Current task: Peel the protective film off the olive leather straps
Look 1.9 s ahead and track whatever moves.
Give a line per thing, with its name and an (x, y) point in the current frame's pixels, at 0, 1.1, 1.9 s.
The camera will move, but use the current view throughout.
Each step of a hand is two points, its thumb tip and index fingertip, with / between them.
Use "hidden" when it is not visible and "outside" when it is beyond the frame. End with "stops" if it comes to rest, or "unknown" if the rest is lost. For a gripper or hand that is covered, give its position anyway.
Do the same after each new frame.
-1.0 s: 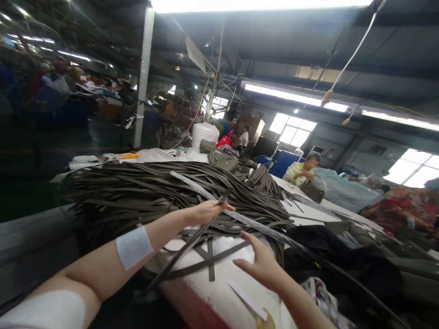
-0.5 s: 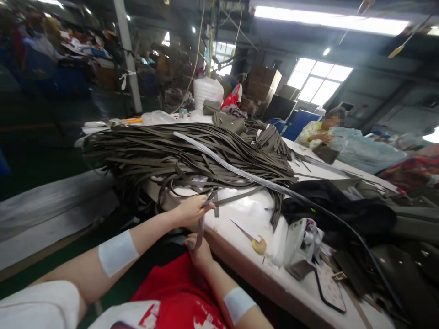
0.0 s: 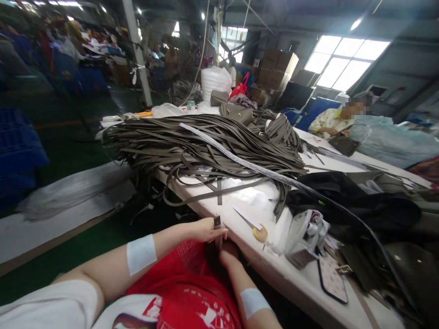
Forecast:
olive leather strap: (218, 228) (291, 298) (269, 270)
left hand: (231, 232)/(225, 245) (303, 263)/(309, 295) (284, 263)/(266, 283)
right hand: (213, 247)/(215, 247) (300, 301)/(283, 306) (273, 269)/(270, 258)

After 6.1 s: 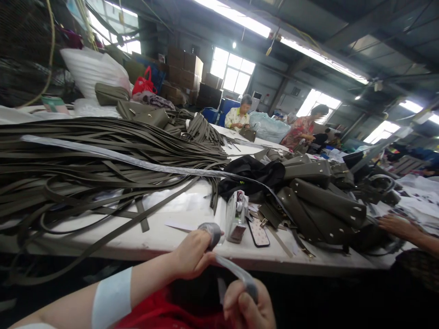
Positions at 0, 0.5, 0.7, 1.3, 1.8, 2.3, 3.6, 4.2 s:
olive leather strap: (218, 249) (216, 242) (201, 240) (223, 254) (216, 230) (229, 251) (186, 327) (221, 277)
left hand: (218, 254)/(217, 253) (213, 217)/(220, 256) (195, 191)/(209, 200) (226, 238)/(220, 274) (218, 206)/(225, 224) (222, 271)/(235, 263) unknown
right hand: (237, 297)/(216, 312) (214, 269)/(205, 267) (183, 308)/(169, 328) (241, 256)/(236, 248) (207, 270)/(200, 278) (226, 268)/(221, 286) (194, 321)/(197, 308) (226, 263)/(220, 264)

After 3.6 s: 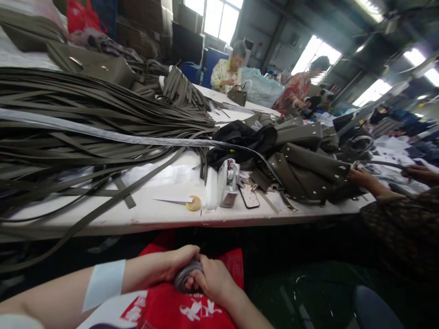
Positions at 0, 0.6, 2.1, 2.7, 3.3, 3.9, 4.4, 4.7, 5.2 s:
olive leather strap: (187, 276) (216, 238) (201, 256) (197, 263) (197, 268) stops
white paper strip: hidden hidden hidden (269, 196) (231, 256) (202, 263) (207, 249) stops
right hand: (194, 272)/(196, 261) (220, 227)/(214, 227) (262, 189)/(265, 190) (272, 195)/(270, 197) (249, 255)/(251, 260) (210, 261)/(211, 267) (210, 236)/(205, 253) (204, 241)/(202, 249) (206, 248)/(202, 252)

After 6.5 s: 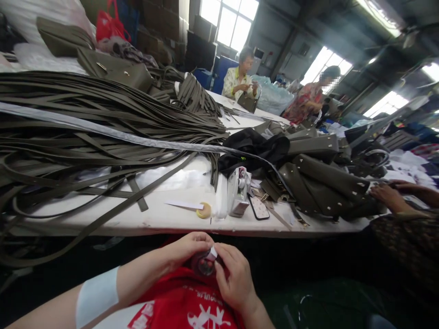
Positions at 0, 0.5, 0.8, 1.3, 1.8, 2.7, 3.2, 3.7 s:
olive leather strap: (204, 261) (217, 247) (215, 244) (223, 243) (220, 234) (215, 230) (229, 206) (242, 185)
white paper strip: (213, 252) (209, 250) (205, 248) (213, 247) (213, 240) (209, 235) hidden hidden
small piece of clear tape: hidden (244, 199) (246, 203) (243, 214) (229, 231) hidden hidden hidden
left hand: (214, 247)/(213, 249) (207, 255)/(210, 243) (208, 251)/(207, 241) (218, 248)/(214, 240) (217, 243)/(213, 234) (214, 235)/(211, 235) unknown
right hand: (219, 267)/(212, 250) (247, 198)/(244, 200) (247, 204)/(247, 206) (244, 212)/(242, 217) (234, 231)/(233, 234) (211, 241)/(209, 242) unknown

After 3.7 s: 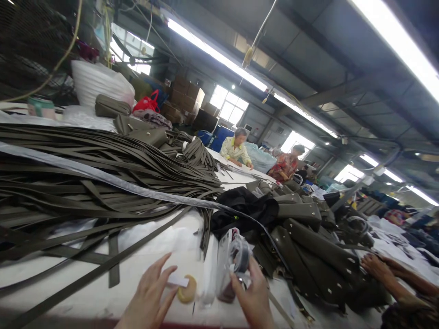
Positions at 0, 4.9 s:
long strap in clear plastic film: (161, 196) (253, 328)
left hand: (171, 288)/(175, 271) outside

